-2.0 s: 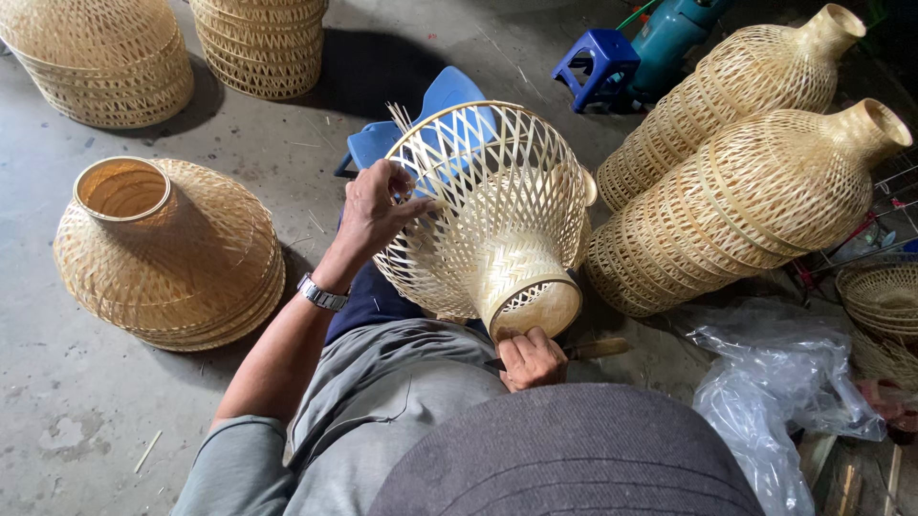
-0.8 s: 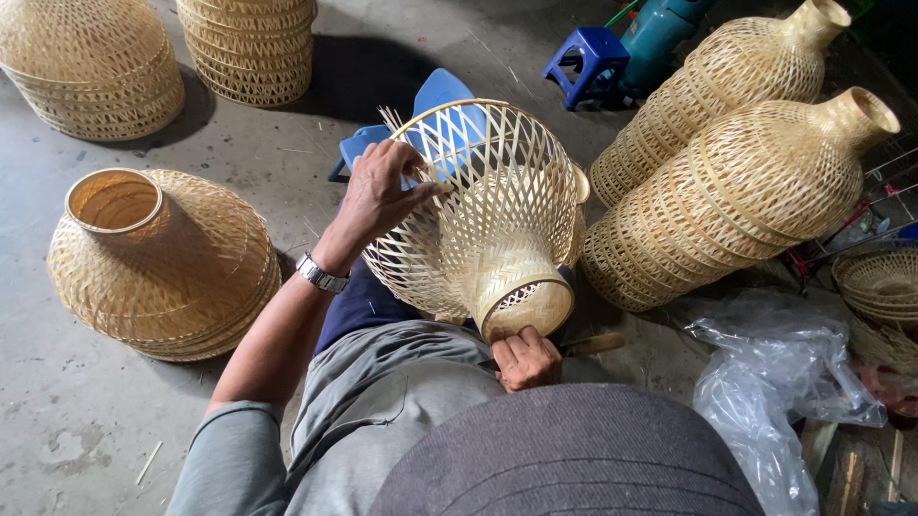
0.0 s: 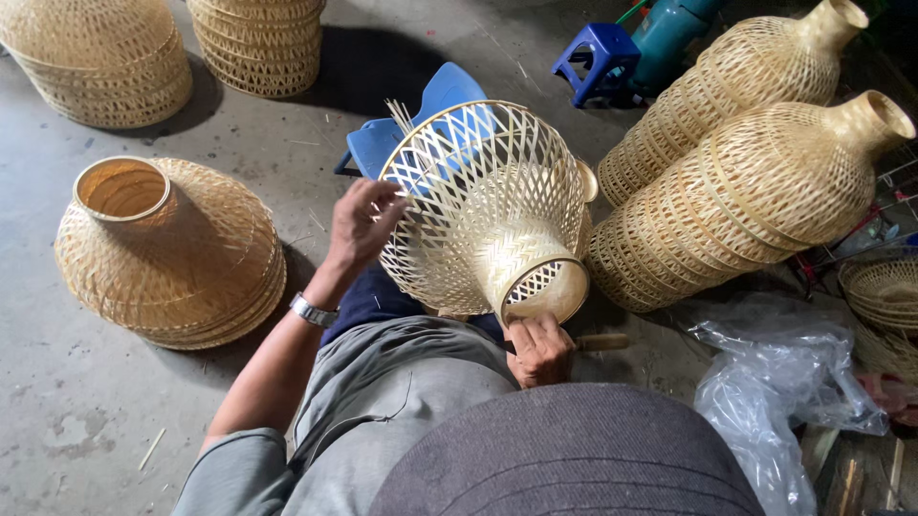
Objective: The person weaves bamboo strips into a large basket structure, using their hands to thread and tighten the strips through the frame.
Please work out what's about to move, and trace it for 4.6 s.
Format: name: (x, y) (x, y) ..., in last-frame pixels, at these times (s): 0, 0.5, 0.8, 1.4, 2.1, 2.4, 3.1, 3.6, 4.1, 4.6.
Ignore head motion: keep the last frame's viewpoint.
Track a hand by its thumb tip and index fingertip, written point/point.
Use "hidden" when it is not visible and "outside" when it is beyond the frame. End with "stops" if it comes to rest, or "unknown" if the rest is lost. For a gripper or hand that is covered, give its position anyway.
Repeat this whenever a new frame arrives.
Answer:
open-weave bamboo lampshade basket: (488, 215) (488, 215) (490, 214) (485, 211) (483, 211) (483, 208) (504, 195) (505, 185) stops
wooden-handled knife: (585, 343) (585, 347) (584, 345) (585, 347) (586, 345) (587, 344) (562, 319) (570, 322) (583, 308) (580, 306)
left hand: (406, 201)/(401, 192) (431, 218)/(404, 208) (432, 216)/(405, 206) (434, 209)/(411, 198) (448, 179)/(426, 160) (448, 177)/(428, 159) (436, 223)/(415, 203) (446, 216)/(429, 198) (453, 233)/(434, 215) (455, 235)/(434, 220)
right hand: (507, 341)/(514, 330) (503, 333)/(511, 331) (506, 332)/(515, 330) (514, 324)/(523, 329) (520, 338)/(526, 339) (516, 327)/(526, 336) (540, 292)/(556, 301) (542, 287)/(557, 300) (558, 279)/(572, 291) (554, 279)/(568, 297)

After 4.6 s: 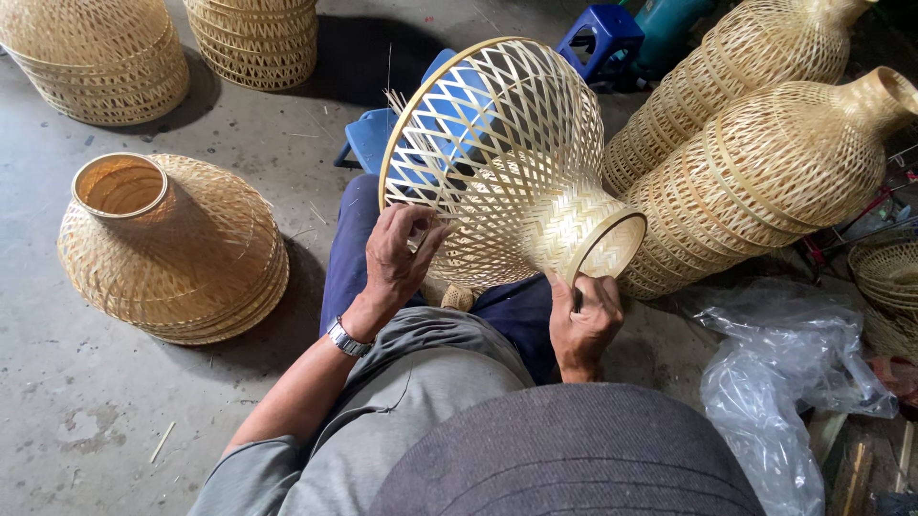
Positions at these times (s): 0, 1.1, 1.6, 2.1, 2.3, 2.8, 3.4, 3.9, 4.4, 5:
open-weave bamboo lampshade basket: (502, 171) (502, 201) (509, 204) (513, 220) (505, 228) (502, 227) (496, 226) stops
wooden-handled knife: (579, 300) (632, 263) (644, 333) (616, 239) (603, 194) (604, 173) (596, 174) (594, 173) (586, 177) (589, 180)
left hand: (450, 231)/(428, 216) (408, 202)/(427, 197) (507, 87)/(518, 89) (589, 78)/(585, 90) (576, 98)/(575, 98) (533, 154)/(554, 82) (506, 173)/(506, 128) (503, 181)/(502, 153) stops
right hand: (553, 272)/(567, 290) (596, 245)/(601, 259) (610, 325)/(606, 327) (571, 215)/(596, 178) (547, 203)/(571, 162) (538, 192)/(564, 160) (533, 192)/(551, 165) (533, 196)/(548, 170) (531, 197)/(545, 173) (529, 202)/(542, 176)

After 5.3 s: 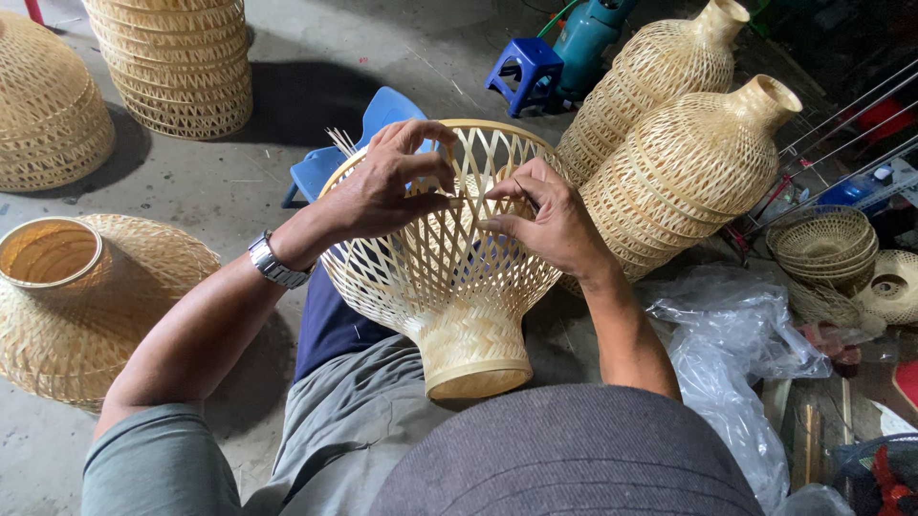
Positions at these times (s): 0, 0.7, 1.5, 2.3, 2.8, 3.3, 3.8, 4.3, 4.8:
open-weave bamboo lampshade basket: (450, 254) (442, 254) (443, 255) (437, 257) (430, 262) stops
wooden-handled knife: (531, 202) (511, 205) (495, 198) (480, 195) (491, 207) (487, 205) (489, 197) (485, 183) (493, 184)
left hand: (449, 211)/(445, 188) (413, 199)/(397, 117) (368, 171)/(375, 144) (433, 142)/(444, 118) (419, 152)/(436, 116) (398, 186)/(401, 121) (393, 193)/(395, 119) (420, 212)/(399, 123) (420, 215)/(403, 124)
right hand: (482, 228)/(488, 199) (469, 217)/(484, 187) (454, 228)/(466, 190) (447, 215)/(451, 183) (460, 223)/(463, 194) (463, 210)/(447, 197) (445, 191)/(429, 177) (447, 187)/(449, 177) (465, 192)/(457, 182)

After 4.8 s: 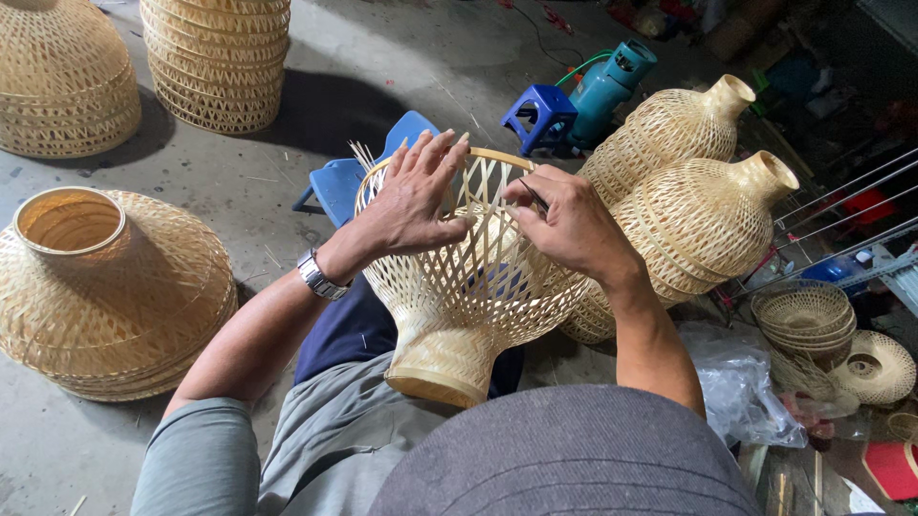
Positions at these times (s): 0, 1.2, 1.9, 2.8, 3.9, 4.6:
wooden-handled knife: (544, 205) (542, 202) (543, 198) (530, 209) (511, 184) (504, 190)
left hand: (465, 225)/(462, 140) (472, 220)/(466, 143) (469, 212)/(455, 136) (462, 201)/(455, 143) (456, 198)/(453, 140) (369, 95)/(402, 78)
right hand: (517, 209)/(510, 199) (507, 202)/(510, 191) (505, 202)/(506, 189) (482, 194)/(479, 185) (492, 186)/(479, 179) (487, 197)/(493, 194)

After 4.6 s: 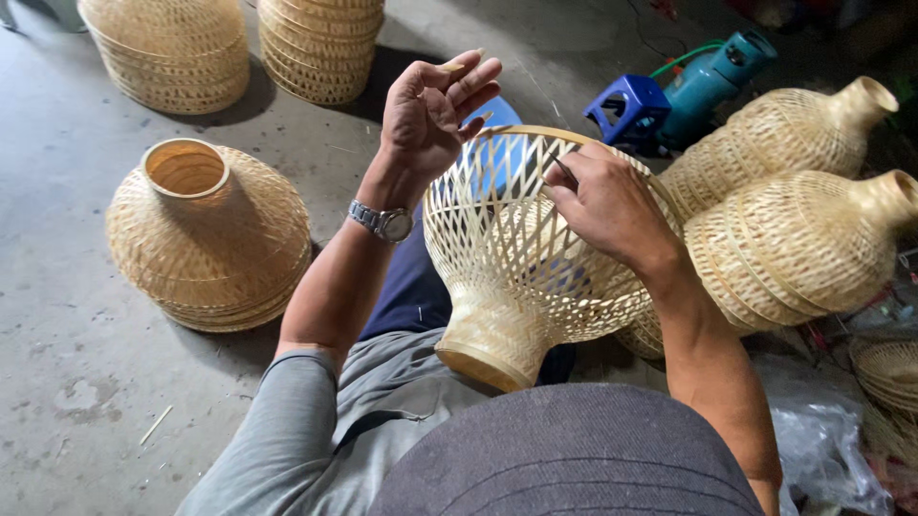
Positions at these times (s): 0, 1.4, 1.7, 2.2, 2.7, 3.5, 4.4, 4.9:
wooden-handled knife: (572, 181) (575, 176) (564, 177) (565, 178) (566, 175) (599, 194) (606, 187) (610, 195)
left hand: (445, 71)/(480, 55) (532, 204)/(546, 125) (538, 192)/(540, 123) (529, 189)/(534, 131) (523, 187)/(533, 138) (528, 184)/(532, 137) (525, 186)/(534, 135) (522, 190)/(532, 145)
right hand: (553, 186)/(559, 183) (556, 188)/(556, 182) (558, 192)/(554, 186) (547, 189)/(549, 186) (552, 190)/(552, 186) (550, 181)/(550, 176) (553, 177)/(549, 172) (554, 187)/(535, 184)

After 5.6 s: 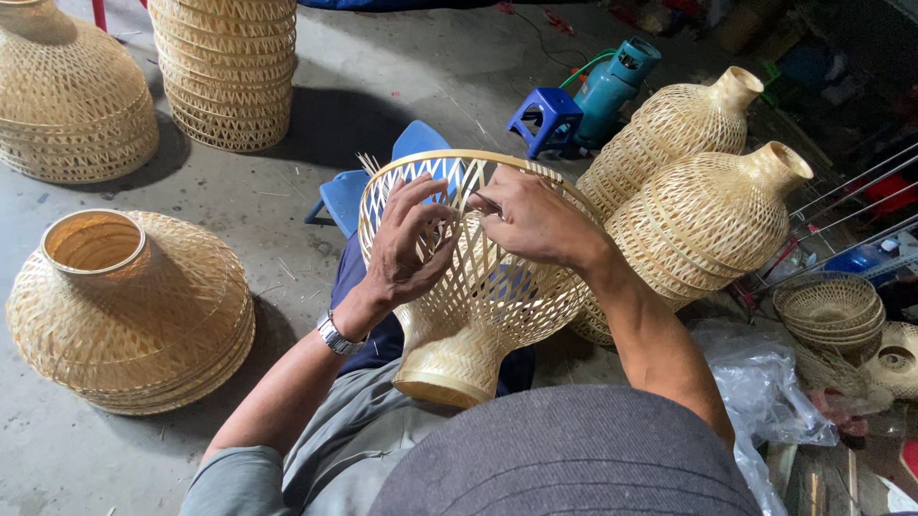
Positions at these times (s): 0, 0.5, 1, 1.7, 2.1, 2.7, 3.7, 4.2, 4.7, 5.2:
wooden-handled knife: (498, 209) (529, 192) (527, 207) (530, 221) (509, 209) (495, 208) (489, 211) (489, 210) (492, 203) (492, 201)
left hand: (453, 241)/(450, 214) (455, 245)/(452, 218) (457, 241)/(450, 220) (463, 248)/(475, 205) (461, 250)/(475, 206) (457, 242)/(444, 202) (453, 242)/(440, 203) (460, 234)/(443, 196) (459, 238)/(448, 202) (460, 249)/(459, 205)
right hand: (487, 218)/(472, 207) (510, 199)/(494, 191) (504, 223)/(502, 216) (517, 234)/(505, 222) (483, 228)/(488, 213) (475, 230)/(482, 220) (476, 226)/(478, 220) (484, 223)/(482, 212) (487, 213)/(481, 210) (485, 214)/(485, 209)

